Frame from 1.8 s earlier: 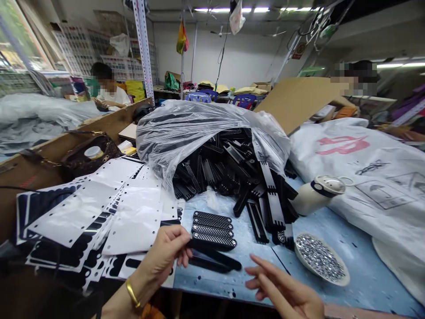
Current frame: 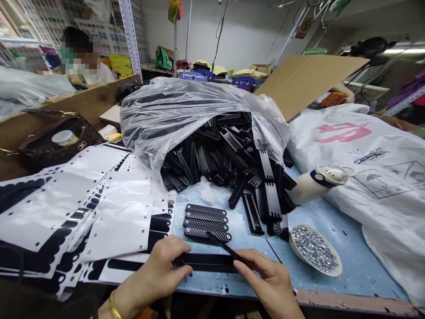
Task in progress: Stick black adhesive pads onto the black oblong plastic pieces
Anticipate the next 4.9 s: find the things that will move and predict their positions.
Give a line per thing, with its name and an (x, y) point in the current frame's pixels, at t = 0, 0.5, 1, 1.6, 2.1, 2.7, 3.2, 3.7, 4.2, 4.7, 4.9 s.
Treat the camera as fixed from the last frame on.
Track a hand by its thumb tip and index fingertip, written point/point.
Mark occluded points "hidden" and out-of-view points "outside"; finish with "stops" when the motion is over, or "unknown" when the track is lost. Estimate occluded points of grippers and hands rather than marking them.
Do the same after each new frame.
black oblong adhesive pad: (227, 249) (214, 240) (204, 238) (203, 238) (202, 239) (201, 239) (201, 238) (202, 239) (202, 241) (207, 241) (216, 242)
left hand: (187, 262)/(192, 251) (185, 238)/(187, 235) (182, 241)/(189, 237) (183, 240)/(189, 239) (185, 234)/(187, 236) (184, 231)/(183, 239) (185, 231)/(183, 240) (186, 231)/(184, 239) (185, 231)/(183, 240) (188, 232)/(191, 232) (212, 242)/(215, 249)
right hand: (235, 258)/(231, 254) (223, 242)/(221, 240) (217, 239)/(212, 238) (215, 239)/(211, 238) (215, 239)/(210, 238) (215, 239)/(209, 237) (217, 243)/(211, 237) (221, 245)/(211, 237) (223, 244)/(214, 238) (268, 248)/(266, 250) (273, 251)/(270, 253)

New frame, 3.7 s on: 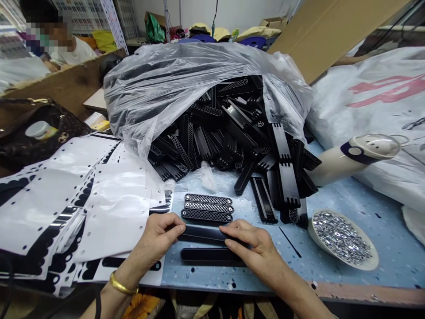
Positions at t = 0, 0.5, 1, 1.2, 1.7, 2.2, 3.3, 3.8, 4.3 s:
black oblong adhesive pad: (205, 233) (204, 235) (209, 237) (219, 240) stops
thin black pick tool: (290, 242) (290, 242) (291, 242) (293, 246) (291, 251) (250, 251) (244, 247) (261, 246) (285, 243)
left hand: (185, 226)/(184, 234) (184, 226)/(183, 235) (185, 228)/(189, 228) (214, 240)/(219, 247) (222, 240)/(228, 250) (225, 239)/(232, 247) (224, 240)/(229, 249) (228, 241)/(228, 248) (227, 242)/(226, 250)
right hand: (227, 239)/(215, 231) (229, 238)/(218, 232) (285, 241)/(281, 242) (289, 242)/(286, 243) (295, 252)/(288, 259) (261, 256)/(250, 265) (250, 250)/(239, 249) (264, 248)/(250, 241) (280, 241)/(276, 248)

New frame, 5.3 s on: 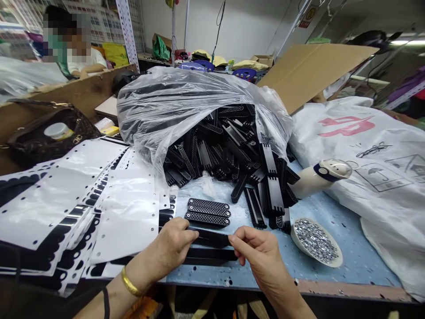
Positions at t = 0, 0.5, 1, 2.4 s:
right hand: (227, 233)/(234, 248) (229, 236)/(239, 251) (231, 238)/(242, 253) (231, 235)/(243, 256)

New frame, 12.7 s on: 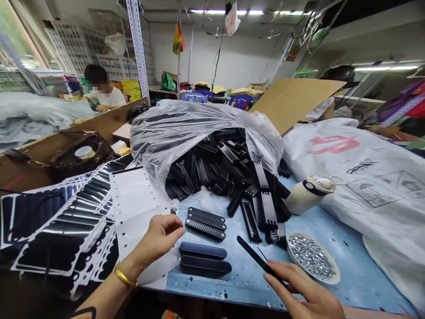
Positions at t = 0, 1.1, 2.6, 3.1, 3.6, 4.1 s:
black oblong adhesive pad: hidden (222, 248) (210, 249) (208, 251) stops
left hand: (187, 232)/(183, 233) (188, 235)/(189, 233) stops

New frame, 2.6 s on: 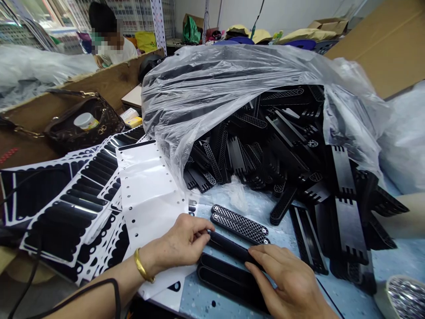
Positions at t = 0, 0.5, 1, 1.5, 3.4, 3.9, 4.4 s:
black oblong adhesive pad: (234, 249) (230, 249) (230, 249) (226, 249) (234, 236) (248, 233) hidden
white backing sheet: (153, 208) (153, 208) (153, 208) (153, 208) (153, 208) (153, 208) (141, 227)
left hand: (208, 237)/(217, 239) (212, 233)/(215, 239) (213, 234)/(213, 241) (214, 233)/(214, 241) (212, 260)/(231, 259) unknown
right hand: (257, 257)/(245, 255) (257, 255)/(246, 255) (255, 260)/(245, 253) (254, 263)/(244, 252) (258, 256)/(257, 270) unknown

